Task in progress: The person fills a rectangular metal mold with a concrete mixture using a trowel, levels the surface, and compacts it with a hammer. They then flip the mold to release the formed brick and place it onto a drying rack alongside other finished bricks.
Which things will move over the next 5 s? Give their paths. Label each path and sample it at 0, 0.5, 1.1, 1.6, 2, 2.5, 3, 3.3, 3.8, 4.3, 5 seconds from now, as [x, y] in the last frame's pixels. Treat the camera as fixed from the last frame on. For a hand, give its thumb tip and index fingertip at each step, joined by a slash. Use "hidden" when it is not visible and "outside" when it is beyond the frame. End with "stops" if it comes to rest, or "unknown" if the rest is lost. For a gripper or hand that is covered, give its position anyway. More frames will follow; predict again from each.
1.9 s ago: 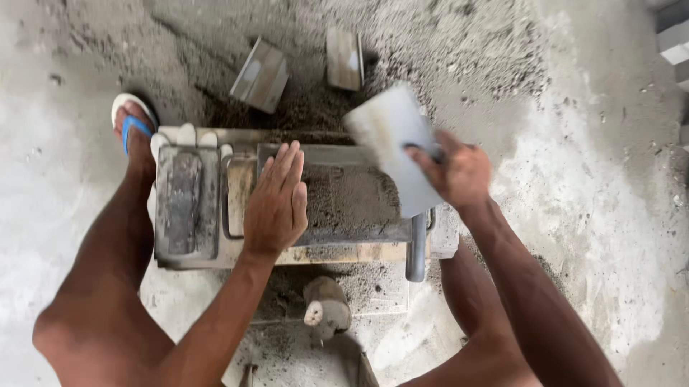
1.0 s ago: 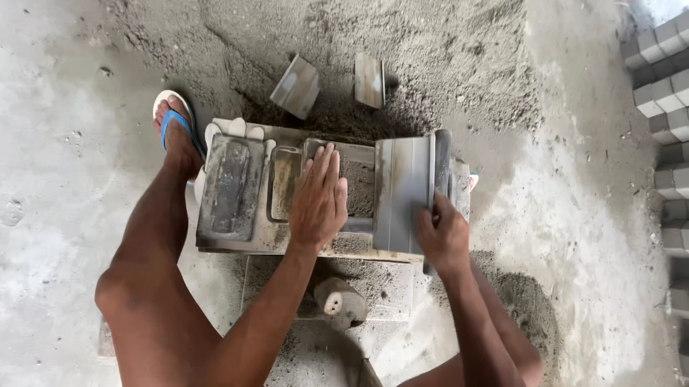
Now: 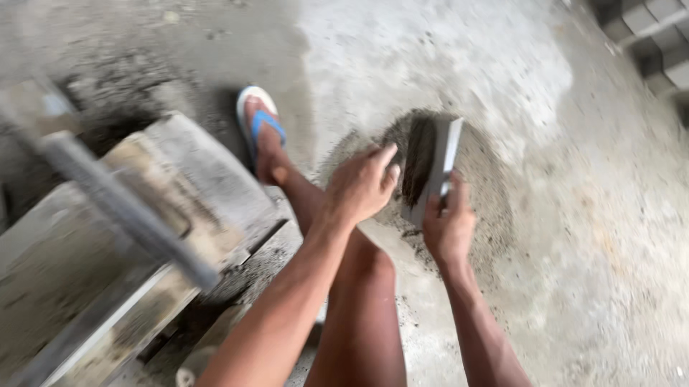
silver metal trowel: [433, 170] [414, 214] [396, 190] stops
rectangular metal mold with handles: [70, 263] [70, 263] [70, 263] [70, 263] [70, 263] [70, 263] [70, 263] [70, 263] [70, 263] [70, 263] [85, 276]
dark metal press lid with grip: hidden hidden outside outside [63, 291] [69, 282] [66, 268] [39, 279] [73, 280] [66, 283] [85, 277]
steel pipe: [131, 210] [131, 210] [131, 210] [131, 210] [176, 206] [163, 225] [67, 233] [55, 350] [68, 321] [95, 310] [204, 223]
left hand: [393, 159]/[394, 142] [335, 165]/[332, 165] outside outside [83, 303]/[38, 291] [104, 292]/[54, 280] [109, 276]/[34, 247] [63, 330]/outside [83, 327]/outside [71, 331]/outside outside
right hand: [435, 192]/[454, 170] [393, 162]/[394, 163] outside [139, 225]/[126, 220] [205, 217]/[215, 217] [196, 237]/[200, 221] [63, 276]/[96, 245] outside/[48, 359] outside/[56, 332] [39, 305]/[118, 316] [171, 196]/[209, 225]

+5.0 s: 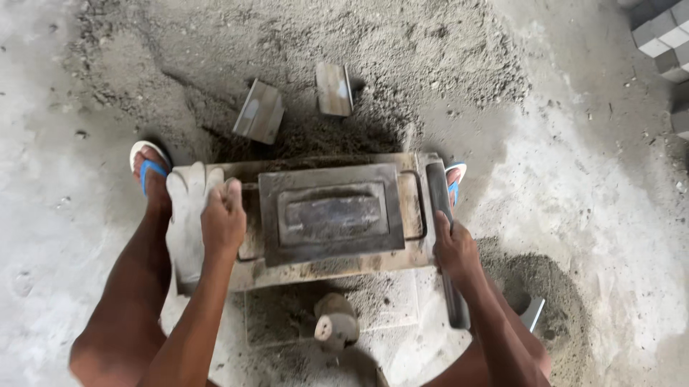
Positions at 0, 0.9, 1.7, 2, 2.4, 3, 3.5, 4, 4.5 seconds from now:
rectangular metal mold with handles: [331, 213] [339, 254] [350, 341] [347, 327] [341, 319] [329, 320] stops
dark metal press lid with grip: [332, 214] [345, 264] [351, 346] [351, 341] outside [350, 340] [304, 299] [191, 215] [195, 222]
steel pipe: [447, 245] [434, 199] stops
left hand: [247, 190]/[227, 183] [243, 269]/[254, 292] [256, 299]/[261, 323] [257, 307]/[264, 324] [273, 310]/[274, 320] [342, 366]/[343, 324] [304, 325]/[290, 288] [220, 227]/[179, 226] [257, 305]/[278, 301]
right hand: [438, 214]/[429, 244] [389, 173]/[386, 171] [429, 298]/[409, 312] [439, 296]/[421, 314] [414, 295]/[401, 301] [370, 368]/[364, 328] [327, 307]/[299, 279] [192, 217]/[185, 213] [427, 283]/[419, 279]

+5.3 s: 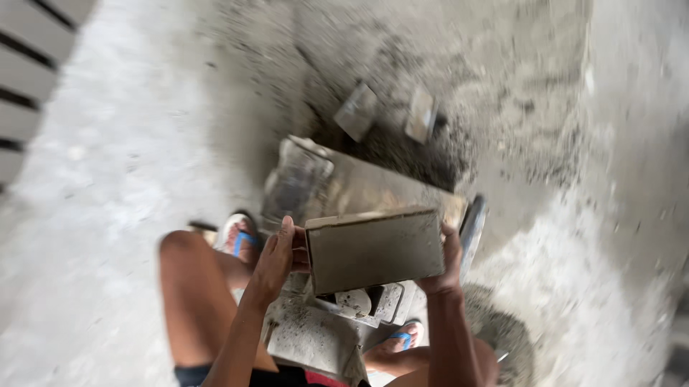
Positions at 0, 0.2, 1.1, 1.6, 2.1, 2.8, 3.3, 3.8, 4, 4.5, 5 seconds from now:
fresh concrete brick: [376, 252] [170, 208] hidden hidden hidden outside outside outside outside stops
left hand: [285, 223]/[318, 247] outside/[68, 277] unknown
right hand: [442, 225]/[417, 223] [441, 29]/[348, 60] unknown

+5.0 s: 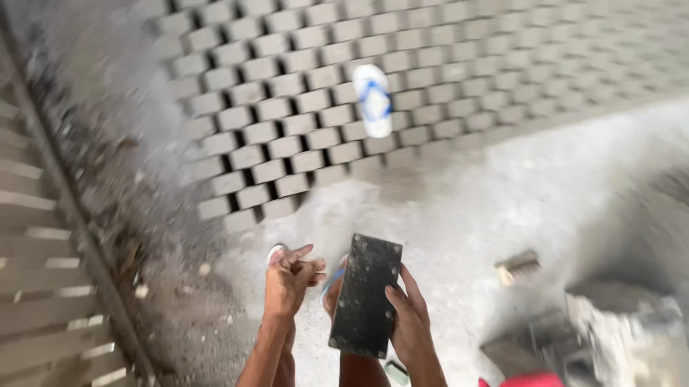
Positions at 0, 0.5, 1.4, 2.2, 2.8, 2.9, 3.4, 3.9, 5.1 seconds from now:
rectangular metal mold with handles: hidden [582, 376] [582, 376] [582, 376] [582, 376] [582, 376] [582, 376] [542, 366] outside
black rectangular base plate: [366, 296] outside outside outside outside outside outside outside hidden
left hand: [324, 267]/[314, 249] [587, 349]/[586, 314] outside [673, 368]/[658, 354] outside outside outside [543, 322]/[536, 312] outside
right hand: [391, 291]/[397, 266] outside outside outside outside outside outside outside outside

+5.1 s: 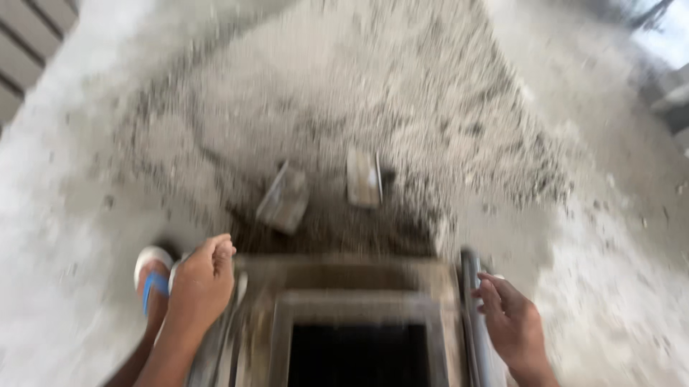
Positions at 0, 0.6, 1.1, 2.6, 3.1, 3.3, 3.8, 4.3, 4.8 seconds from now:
metal hand scoop with tapered blade: [283, 198] [297, 192] [279, 231] [335, 210] [369, 228] [359, 291] [255, 291] [316, 249] [349, 270]
metal hand scoop with rectangular blade: [364, 177] [366, 177] [403, 210] [444, 215] [404, 280] outside [337, 238] [351, 296] [444, 342]
left hand: [227, 232]/[225, 226] [304, 180]/[293, 179] [278, 234]/[268, 240] [316, 223]/[306, 206] [344, 237]/[341, 221] [319, 294]/[354, 282] [257, 330]/[238, 314] [299, 318]/[290, 288] [317, 315]/[322, 279]
right hand: [484, 270]/[478, 270] [373, 173]/[385, 173] [415, 221]/[415, 227] [445, 240]/[435, 254] [443, 325]/[422, 301] outside [360, 245]/[365, 238] [409, 322]/[366, 310] [488, 373]/[467, 339]

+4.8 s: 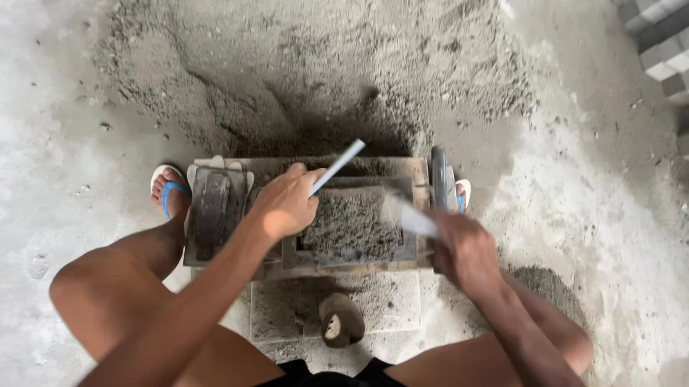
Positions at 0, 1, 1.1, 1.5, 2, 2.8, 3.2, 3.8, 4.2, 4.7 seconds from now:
metal hand scoop with tapered blade: [334, 170] [304, 179] [309, 177] [271, 162] [257, 121] [270, 103] stops
metal hand scoop with rectangular blade: [409, 215] [403, 189] [402, 249] [436, 206] [417, 126] [348, 97] stops
wooden tamper with log handle: [155, 314] [155, 314] [155, 314] [155, 314] [155, 314] [155, 314] [155, 314] [148, 294] [44, 269] [353, 214]
left hand: [310, 187]/[312, 165] [292, 225]/[287, 200] [285, 207]/[284, 184] [267, 206]/[282, 172] [256, 107]/[240, 107] [171, 189]/[171, 198] [51, 332]/[53, 323] [151, 300]/[127, 280] [2, 274]/outside [395, 235]/[378, 195]
right hand: [435, 214]/[422, 195] [419, 246]/[417, 219] [429, 247]/[419, 225] [428, 254]/[418, 237] [422, 118]/[422, 126] [430, 164]/[421, 172] [69, 301]/[74, 300] [105, 296]/[109, 288] [208, 234]/[216, 236] [426, 206]/[441, 198]

